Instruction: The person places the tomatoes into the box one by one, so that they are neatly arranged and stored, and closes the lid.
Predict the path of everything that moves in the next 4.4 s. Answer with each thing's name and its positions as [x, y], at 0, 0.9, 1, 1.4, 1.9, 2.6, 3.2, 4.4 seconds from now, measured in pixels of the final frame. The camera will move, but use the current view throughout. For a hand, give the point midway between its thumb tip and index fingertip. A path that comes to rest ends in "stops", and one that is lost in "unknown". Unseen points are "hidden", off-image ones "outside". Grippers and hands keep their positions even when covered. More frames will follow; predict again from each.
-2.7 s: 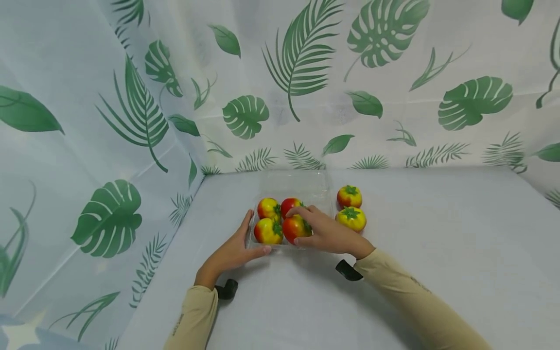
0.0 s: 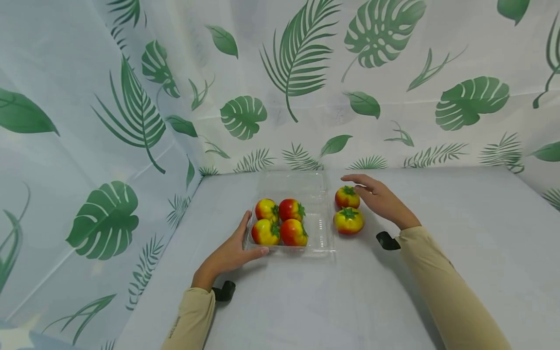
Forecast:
red and yellow tomato: [347, 198] [351, 195] [351, 195] [354, 192] [358, 190] [337, 186] [316, 203] [315, 211]
right hand: [356, 185] [361, 198] [361, 197] [362, 194] [366, 190] [343, 184] [323, 201] [323, 209]

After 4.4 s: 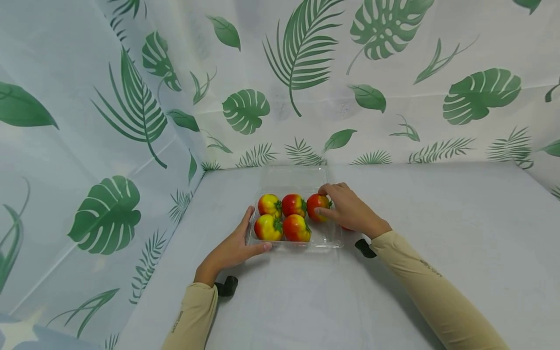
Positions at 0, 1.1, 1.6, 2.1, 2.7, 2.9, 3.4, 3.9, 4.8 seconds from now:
red and yellow tomato: [352, 218] [352, 218] [352, 218] [350, 216] [353, 209] [356, 202] [350, 196] [333, 200] [320, 221]
right hand: [327, 204] [338, 189] [351, 200] [351, 217] [356, 214] [358, 206] [353, 198] [339, 202] [326, 221]

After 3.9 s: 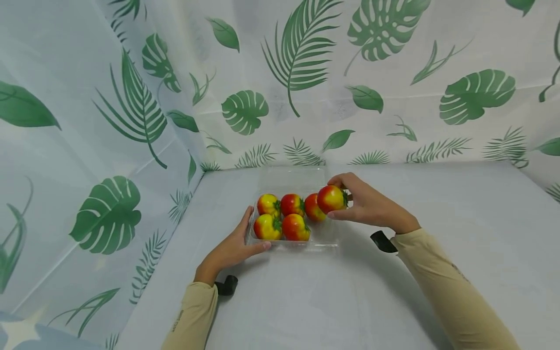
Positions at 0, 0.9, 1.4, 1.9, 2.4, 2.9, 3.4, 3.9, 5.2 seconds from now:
red and yellow tomato: [332, 199] [319, 220] [320, 226] stops
clear plastic box lid: [294, 178] [294, 178] [294, 178] [294, 178] [294, 178] [294, 178] [295, 176] [296, 169] [294, 160]
right hand: [337, 201] [324, 220] [324, 228] [324, 225] [338, 189] [341, 185] stops

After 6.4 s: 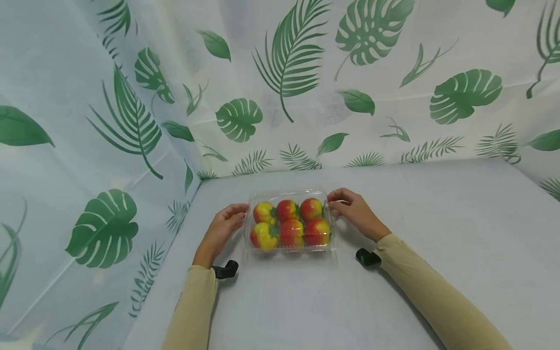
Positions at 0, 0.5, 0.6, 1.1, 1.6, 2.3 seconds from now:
left hand: [256, 210] [253, 225] [252, 229] [255, 241] stops
right hand: [337, 200] [337, 201] [337, 201] [337, 203] [338, 210] [342, 232]

